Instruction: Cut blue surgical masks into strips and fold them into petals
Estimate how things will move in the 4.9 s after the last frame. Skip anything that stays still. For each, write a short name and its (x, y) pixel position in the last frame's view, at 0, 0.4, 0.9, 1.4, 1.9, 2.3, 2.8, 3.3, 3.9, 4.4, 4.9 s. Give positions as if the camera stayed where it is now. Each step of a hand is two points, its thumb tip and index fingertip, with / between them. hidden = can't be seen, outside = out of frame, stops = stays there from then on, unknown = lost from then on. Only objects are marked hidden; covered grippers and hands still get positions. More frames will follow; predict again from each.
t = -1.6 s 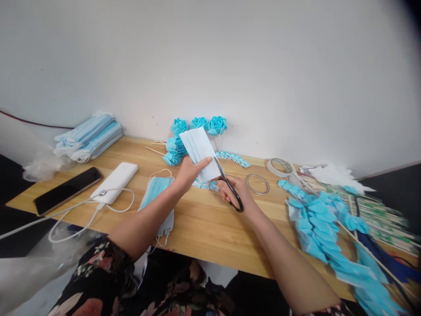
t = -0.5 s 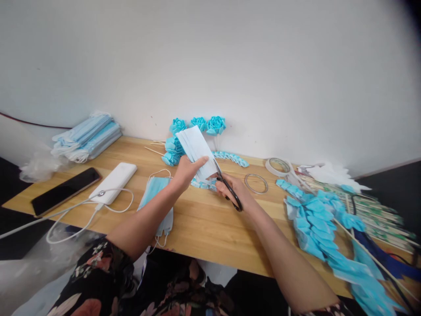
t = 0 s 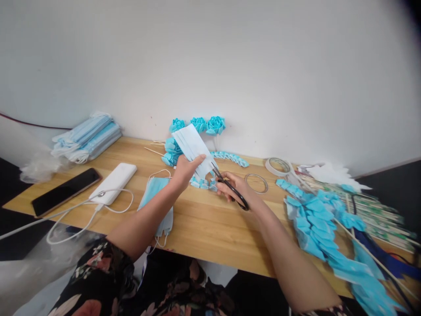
blue surgical mask without ear loops: (193, 149) (199, 152) (207, 159) (206, 159) (206, 159) (206, 159) (206, 160) (206, 159) (202, 159) (208, 164) (209, 166)
left hand: (207, 155)/(202, 154) (211, 159)/(207, 157) (218, 168)/(215, 166) (218, 167)/(215, 165) (217, 166)/(214, 165) (217, 167)/(215, 166) (217, 167)/(215, 166) (216, 164)/(213, 164) (212, 160)/(209, 158) (217, 166)/(214, 163) (218, 167)/(214, 164)

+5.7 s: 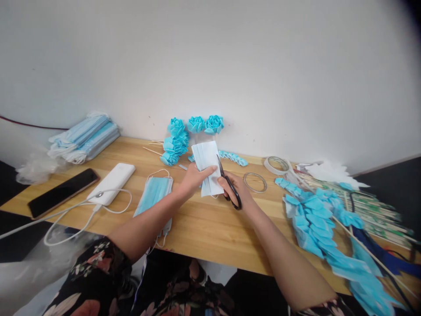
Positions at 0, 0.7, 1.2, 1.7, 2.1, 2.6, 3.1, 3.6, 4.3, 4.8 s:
blue surgical mask without ear loops: (208, 165) (208, 165) (207, 165) (204, 166) (208, 173) (210, 175) stops
left hand: (217, 167)/(213, 164) (217, 167)/(214, 164) (217, 167)/(214, 164) (211, 159)/(208, 159) (215, 165)/(212, 163) stops
right hand: (217, 176)/(221, 187) (217, 177)/(221, 187) (217, 178)/(220, 186) (215, 180)/(218, 187) (215, 179)/(214, 181) (216, 178)/(214, 182) (216, 178)/(219, 186) stops

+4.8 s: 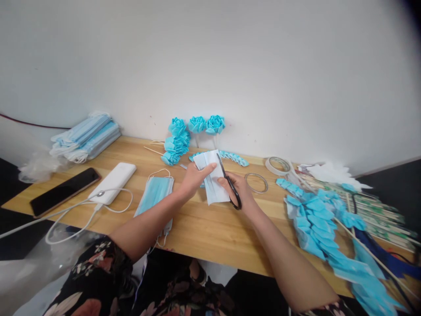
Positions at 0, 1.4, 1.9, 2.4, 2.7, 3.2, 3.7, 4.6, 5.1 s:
blue surgical mask without ear loops: (212, 176) (214, 181) (215, 181) (210, 177) (213, 185) (208, 183) (194, 170) (216, 219) (216, 219)
black-handled scissors: (227, 180) (228, 182) (229, 181) (235, 179) (240, 180) (251, 179) (246, 222) (246, 228) (246, 228)
thin strip of mask edge: hidden hidden hidden hidden hidden hidden (233, 189) (237, 142) (231, 129)
left hand: (217, 164)/(214, 164) (219, 168)/(217, 168) (220, 169)/(215, 170) (212, 161)/(214, 163) (220, 172)/(227, 165) (214, 167)/(222, 168) (191, 149)/(192, 153) (227, 185)/(230, 174) (233, 153)/(238, 155)
right hand: (217, 178)/(222, 186) (219, 177)/(221, 185) (219, 178)/(221, 184) (231, 170)/(221, 180) (246, 168)/(224, 179) (278, 170)/(234, 174) (251, 233)/(237, 214) (242, 144)/(245, 146) (246, 139)/(249, 141)

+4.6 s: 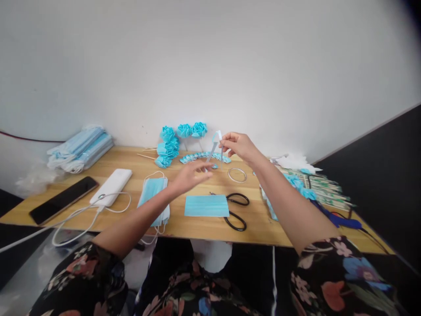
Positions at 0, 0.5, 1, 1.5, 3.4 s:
thin strip of mask edge: (216, 141) (210, 131) (173, 168) (170, 180) hidden
left hand: (212, 174)/(214, 167) (214, 149)/(219, 151) (176, 153)/(177, 151) (174, 163)/(175, 161) unknown
right hand: (221, 143)/(223, 144) (220, 137)/(223, 139) (206, 151)/(202, 149) (203, 165)/(202, 166) (269, 197)/(260, 196)

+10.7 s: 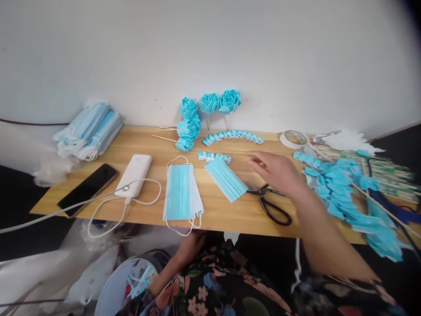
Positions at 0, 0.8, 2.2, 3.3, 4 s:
blue surgical mask without ear loops: (226, 179) (226, 179) (224, 179) (224, 169) (235, 162)
black-handled scissors: (268, 198) (279, 199) (298, 202) stops
left hand: (207, 236)/(209, 232) (187, 217)/(186, 221) (187, 202)/(185, 206) (217, 183)/(215, 181) (239, 148)/(231, 155)
right hand: (250, 163)/(244, 158) (292, 213)/(289, 197) (235, 178)/(236, 175) (238, 170)/(239, 169) (250, 139)/(254, 154)

